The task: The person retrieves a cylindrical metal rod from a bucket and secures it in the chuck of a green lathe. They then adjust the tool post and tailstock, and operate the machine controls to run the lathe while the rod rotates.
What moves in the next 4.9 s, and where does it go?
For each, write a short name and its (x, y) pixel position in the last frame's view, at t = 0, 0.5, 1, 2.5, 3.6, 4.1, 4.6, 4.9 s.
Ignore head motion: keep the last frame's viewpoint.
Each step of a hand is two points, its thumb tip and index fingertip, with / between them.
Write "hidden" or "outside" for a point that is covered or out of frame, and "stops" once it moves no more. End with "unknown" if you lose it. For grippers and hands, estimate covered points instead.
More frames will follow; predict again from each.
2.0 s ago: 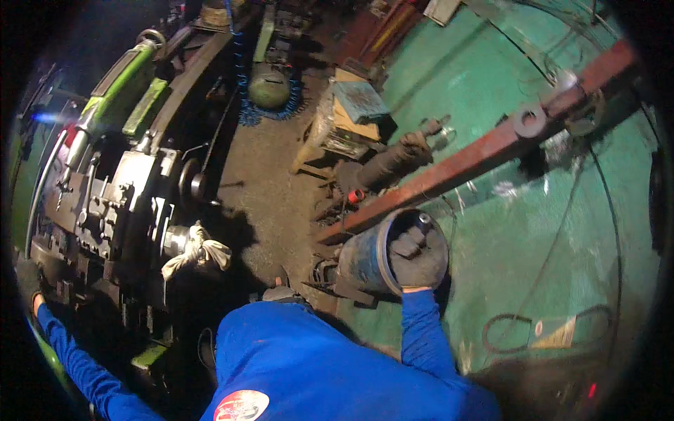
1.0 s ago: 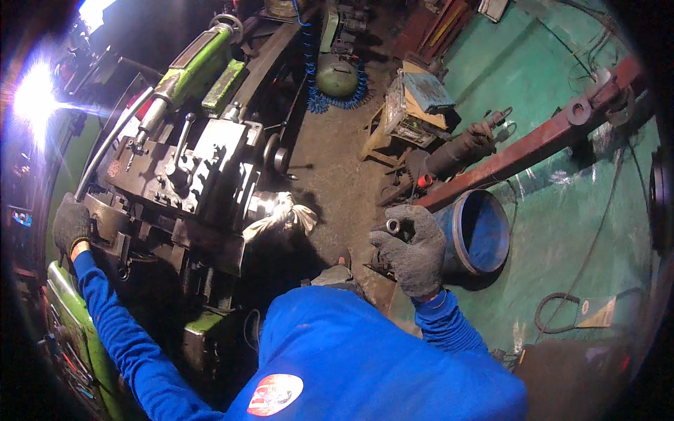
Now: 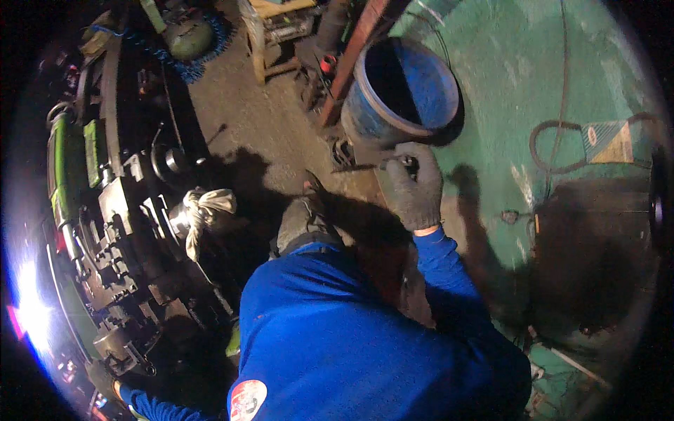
short hollow metal rod: (409, 163) (420, 243) hidden hidden hidden hidden hidden hidden
short hollow metal rod: hidden hidden hidden hidden (411, 62) (411, 45) (380, 38) (380, 39)
chuck key with long steel handle: (63, 305) (61, 300) (61, 309) (99, 332) hidden hidden hidden hidden
left hand: (97, 360)/(97, 365) (95, 357)/(95, 362) (91, 335)/(90, 341) (116, 364)/(117, 372) unknown
right hand: (389, 164)/(397, 153) (430, 234)/(443, 231) (442, 161)/(445, 156) (402, 141)/(402, 140) (425, 57)/(417, 56) (423, 41)/(419, 37) (395, 47)/(395, 36) (363, 48)/(367, 26)

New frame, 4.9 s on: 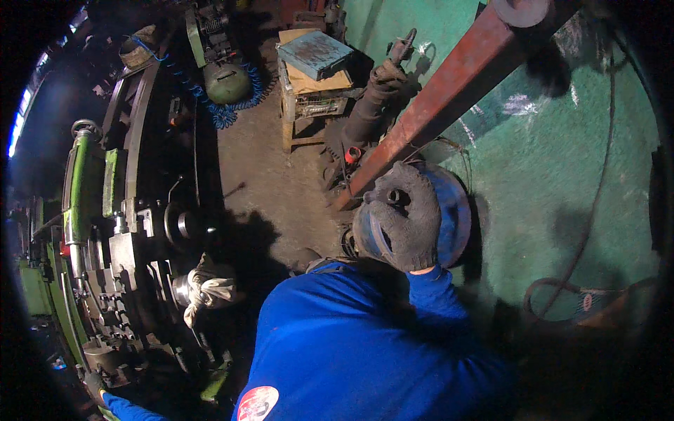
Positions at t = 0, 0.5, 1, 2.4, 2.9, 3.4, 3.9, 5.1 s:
short hollow metal rod: (395, 197) (390, 207) (394, 206) (379, 198) (336, 221) (241, 289) (182, 349) (142, 359)
chuck key with long steel handle: hidden hidden hidden (75, 324) (80, 320) (67, 318) (61, 314) (60, 322)
round steel lathe chuck: (104, 356) (104, 356) (104, 356) (104, 356) (104, 356) (111, 379) (108, 377) (104, 384)
right hand: (375, 204)/(384, 179) (374, 213)/(386, 195) (377, 211)/(391, 197) (348, 204)/(377, 193) (335, 189)/(326, 192) (232, 276)/(225, 255) (166, 350)/(165, 315) (146, 366)/(138, 358)

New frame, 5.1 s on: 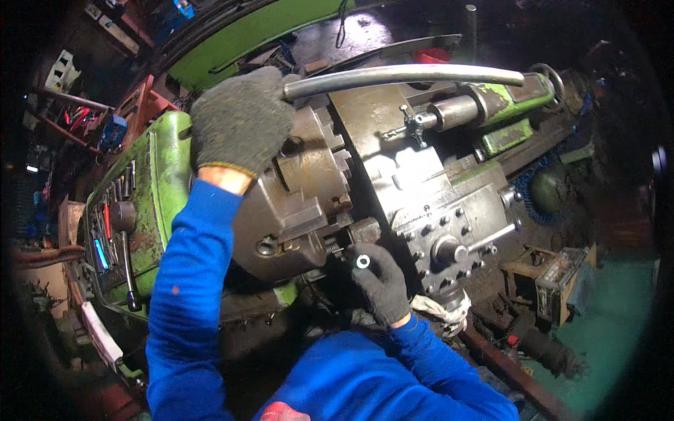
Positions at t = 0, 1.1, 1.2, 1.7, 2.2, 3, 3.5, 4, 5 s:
short hollow metal rod: (363, 262) (380, 218) (381, 214) (385, 197) (389, 180) hidden hidden (358, 159) (353, 157)
chuck key with long steel handle: (384, 75) (404, 172) (398, 156) (392, 138) (364, 76) (385, 112) (396, 133) (403, 140) (381, 96)
round steel lathe chuck: (286, 200) (276, 154) (271, 155) (264, 156) (279, 172) (261, 151) (263, 158) (263, 162) (272, 164)
left hand: (282, 95)/(271, 95) (307, 171)/(288, 163) (303, 170)/(285, 163) (297, 168)/(281, 164) (289, 129)/(287, 120) (297, 166)/(278, 141) (309, 191)/(287, 158) (317, 204)/(296, 156) (296, 157)/(287, 150)
right hand: (357, 273)/(357, 249) (370, 217)/(381, 204) (369, 208)/(380, 201) (377, 181)/(387, 176) (383, 182)/(393, 169) (387, 157)/(391, 154) (380, 158)/(383, 147) (369, 156)/(369, 148) (363, 156)/(363, 147)

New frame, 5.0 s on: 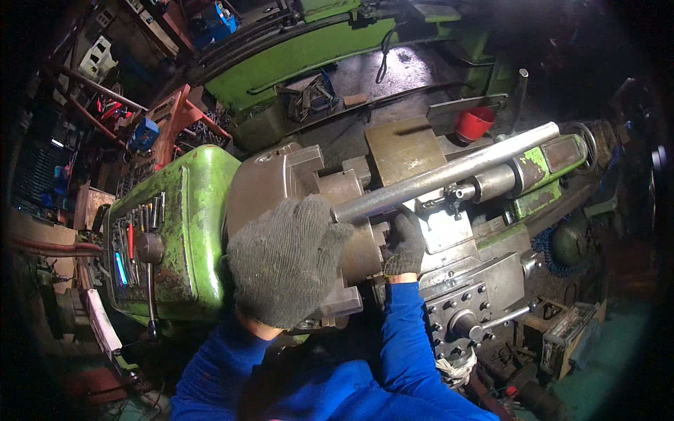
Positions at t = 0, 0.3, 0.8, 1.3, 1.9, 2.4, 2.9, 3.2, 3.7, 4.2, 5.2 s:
short hollow metal rod: (384, 213) (383, 213) (383, 213) (380, 215) (388, 219) (391, 222) (391, 233) hidden hidden hidden hidden
chuck key with long steel handle: (427, 181) (427, 175) (429, 176) (432, 181) (428, 163) (436, 190) (307, 279) (326, 195) (414, 156) (434, 171) (410, 228)
round steel lathe chuck: (305, 226) (306, 228) (306, 231) (305, 236) (305, 241) (307, 239) (311, 244) (313, 254) (315, 273) (326, 262) (317, 254)
left hand: (333, 236)/(325, 227) (334, 235)/(337, 224) (336, 225)/(323, 208) (327, 216)/(323, 203) (336, 204)/(325, 196) (344, 215)/(327, 209) (314, 140)/(317, 110) (369, 152)/(381, 123) (330, 216)/(319, 179) (354, 175)/(340, 161) (325, 165)/(330, 151)
right hand: (394, 215)/(395, 203) (395, 214)/(390, 204) (392, 211)/(391, 202) (396, 211)/(396, 200) (404, 217)/(401, 209) (405, 218)/(403, 214) (395, 230)/(397, 227) (394, 238)/(395, 229) (461, 251)/(486, 208) (552, 207)/(552, 191) (475, 329)/(445, 302)

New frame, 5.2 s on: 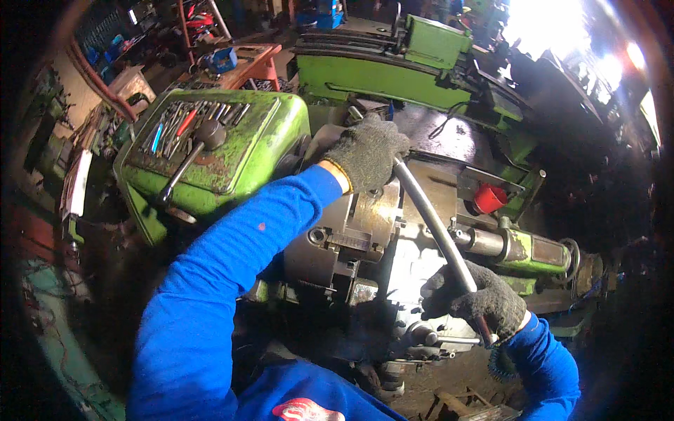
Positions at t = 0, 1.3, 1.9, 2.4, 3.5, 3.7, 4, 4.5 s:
chuck key with long steel handle: (432, 223) (475, 191) (429, 139) (430, 141) (435, 138) (433, 139) (433, 146) (452, 157)
round steel lathe chuck: (345, 221) (362, 228) (336, 229) (352, 229) (355, 226) (354, 224) (352, 227) (349, 225)
left hand: (389, 162)/(398, 155) (416, 165)/(412, 156) (389, 176)/(392, 152) (363, 151)/(349, 144) (361, 140)/(350, 133) (361, 138)/(350, 130) (363, 139)/(350, 128) (374, 152)/(365, 140)
right hand: (454, 307)/(435, 285) (500, 219)/(502, 207) (418, 162)/(420, 137) (475, 150)/(487, 137) (489, 150)/(502, 151) (492, 151)/(496, 152) (499, 163)/(510, 171) (515, 222)/(540, 199)

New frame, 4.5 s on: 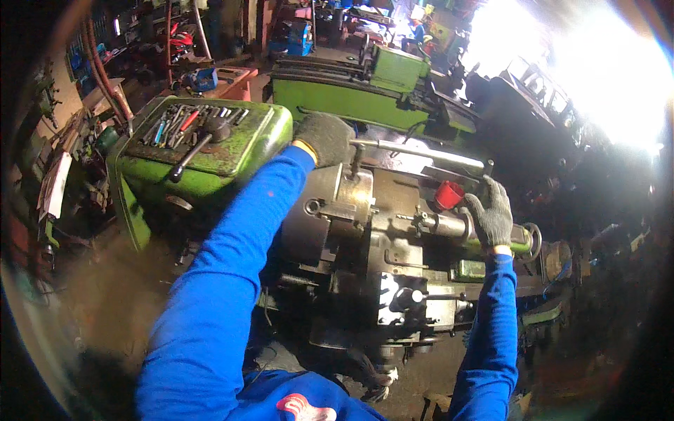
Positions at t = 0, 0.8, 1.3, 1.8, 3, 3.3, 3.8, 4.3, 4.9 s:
chuck key with long steel handle: (409, 151) (396, 143) (411, 155) (420, 140) (201, 297) (199, 286) (192, 286) hidden hidden
left hand: (347, 148)/(338, 141) (342, 138)/(331, 133) (365, 156)/(356, 145) (369, 139)/(363, 127) (209, 297)/(205, 287) (221, 300)/(220, 290) (215, 300)/(212, 303) (305, 344)/(303, 337) (362, 266)/(366, 259)
right hand: (466, 197)/(486, 178) (442, 167)/(456, 162) (464, 238)/(479, 234) (449, 264)/(455, 269) (480, 342)/(482, 346) outside outside (403, 413)/(406, 411) (409, 419)/(410, 417)

